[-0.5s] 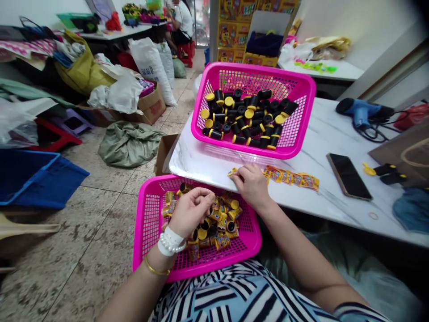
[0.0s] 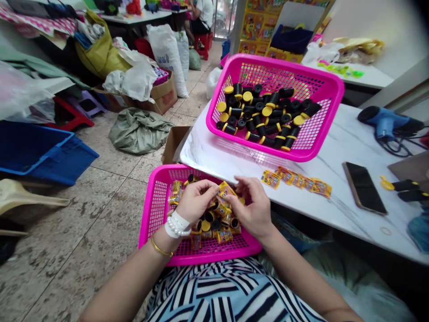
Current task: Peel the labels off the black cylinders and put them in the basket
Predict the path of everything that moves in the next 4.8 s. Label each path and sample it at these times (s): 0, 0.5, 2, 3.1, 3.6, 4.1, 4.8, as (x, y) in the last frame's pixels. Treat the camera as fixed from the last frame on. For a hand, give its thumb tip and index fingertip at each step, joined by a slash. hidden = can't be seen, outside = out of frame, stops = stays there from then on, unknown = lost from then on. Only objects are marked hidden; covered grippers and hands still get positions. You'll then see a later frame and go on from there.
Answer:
yellow printed sleeve label: (226, 191) (224, 196) (210, 187) (215, 185) (217, 189) (219, 192) (223, 179)
left hand: (224, 187)/(221, 193) (217, 196)/(218, 197) (210, 188)/(207, 189) (212, 178)/(212, 185) (210, 187)/(210, 183) (230, 190)/(230, 187) (229, 180)/(228, 180)
right hand: (227, 194)/(230, 183) (229, 192)/(229, 205) (254, 117)/(257, 130) (233, 193)/(228, 181) (232, 199)/(232, 187) (231, 201)/(227, 187) (235, 191)/(231, 182)

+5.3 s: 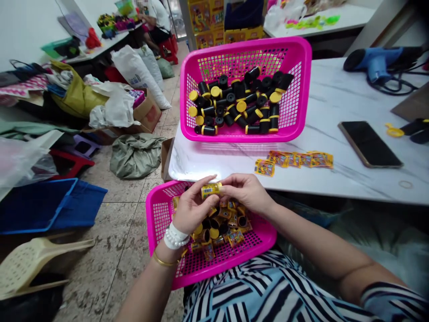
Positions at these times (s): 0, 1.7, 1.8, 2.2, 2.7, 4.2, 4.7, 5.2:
yellow printed sleeve label: (210, 190) (174, 206) (176, 201) hidden hidden hidden hidden hidden
black cylinder with yellow cap: (212, 190) (177, 206) (177, 201) hidden hidden hidden hidden hidden
yellow printed sleeve label: (265, 167) (261, 167) (262, 166) (238, 182) (222, 201) (246, 89) (247, 100) (243, 105)
left hand: (220, 197)/(215, 180) (190, 208)/(182, 198) (187, 204)/(174, 191) (229, 201)/(229, 196) (217, 205)/(216, 215) (251, 85)/(242, 94) (248, 91)/(244, 98) (242, 96)/(241, 98)
right hand: (218, 191)/(218, 187) (258, 174)/(256, 166) (263, 170)/(263, 167) (244, 189)/(240, 187) (220, 203)/(228, 212) (253, 117)/(256, 112) (249, 123)/(252, 113) (260, 94)/(261, 88)

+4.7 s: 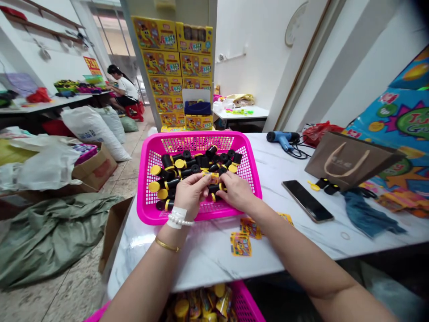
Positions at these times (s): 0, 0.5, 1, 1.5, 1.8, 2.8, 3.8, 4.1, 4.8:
black cylinder with yellow cap: hidden (222, 176) (218, 180) (220, 180) (221, 182) (214, 183) stops
left hand: (215, 177)/(211, 178) (210, 176)/(208, 178) (207, 174)/(206, 180) (207, 176)/(206, 181) (210, 175)/(210, 183) (220, 184)/(217, 183) (219, 182)/(218, 177) (224, 186)/(221, 173) (213, 175)/(209, 184)
right hand: (218, 193)/(220, 184) (225, 179)/(225, 170) (220, 184)/(221, 175) (222, 180)/(221, 174) (220, 187)/(222, 178) (219, 187)/(215, 176) (218, 187)/(219, 174) (221, 180)/(221, 174) (222, 186)/(218, 172)

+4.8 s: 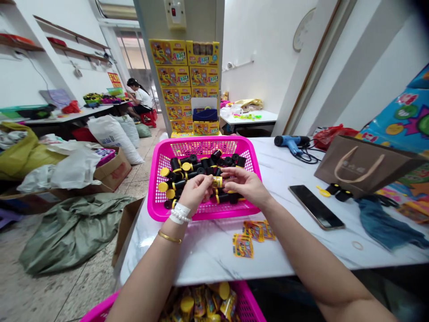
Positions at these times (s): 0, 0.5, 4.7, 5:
left hand: (215, 176)/(212, 185) (220, 185)/(218, 181) outside outside
right hand: (224, 187)/(221, 174) (222, 186)/(222, 185) outside (252, 255)/(246, 247)

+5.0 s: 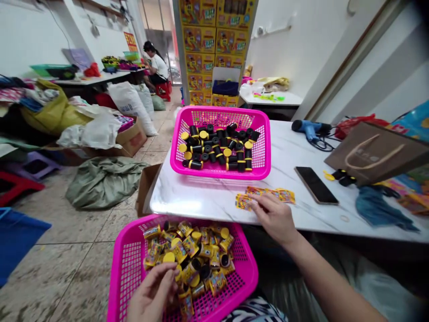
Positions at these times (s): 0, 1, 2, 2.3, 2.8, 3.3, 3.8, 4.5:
yellow printed sleeve label: (243, 202) (202, 189) (189, 188) (207, 159) (222, 145) (219, 148) (221, 147) (221, 151)
black cylinder with yellow cap: hidden hidden hidden hidden (235, 141) (229, 147) (230, 148) (227, 151)
left hand: (175, 275)/(174, 267) (201, 183)/(197, 188) (189, 186)/(186, 190) (208, 158)/(203, 158) (223, 142)/(219, 145) (221, 144)/(218, 149) (220, 144)/(219, 150) (227, 150)/(226, 151)
right hand: (250, 203)/(246, 198) (199, 185)/(204, 195) (191, 187)/(191, 191) (222, 155)/(224, 149) (240, 142)/(239, 137) (230, 149)/(233, 144) (230, 151)/(235, 146) (229, 154)/(229, 146)

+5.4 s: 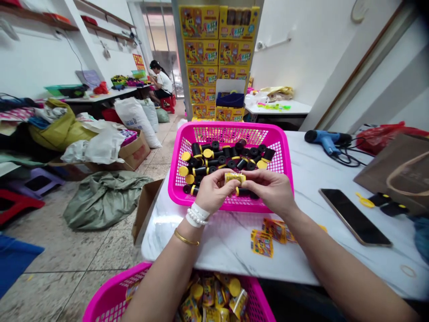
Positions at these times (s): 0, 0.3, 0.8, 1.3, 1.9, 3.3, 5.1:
yellow printed sleeve label: (234, 179) (237, 179) (242, 184) (240, 185) (242, 189) hidden hidden
black cylinder with yellow cap: (237, 179) (239, 179) (243, 185) (242, 186) (242, 190) hidden hidden
yellow printed sleeve label: (262, 243) (262, 243) (262, 243) (262, 243) (262, 243) (220, 264) (208, 298)
left hand: (243, 181)/(239, 176) (246, 186)/(244, 173) (237, 176)/(239, 182) (235, 172)/(234, 186) (245, 174)/(242, 190) (219, 279)/(213, 293) outside
right hand: (242, 183)/(243, 173) (245, 179)/(241, 175) (250, 184)/(250, 181) (246, 186)/(242, 174) (246, 190)/(248, 188) (222, 283)/(220, 246) outside

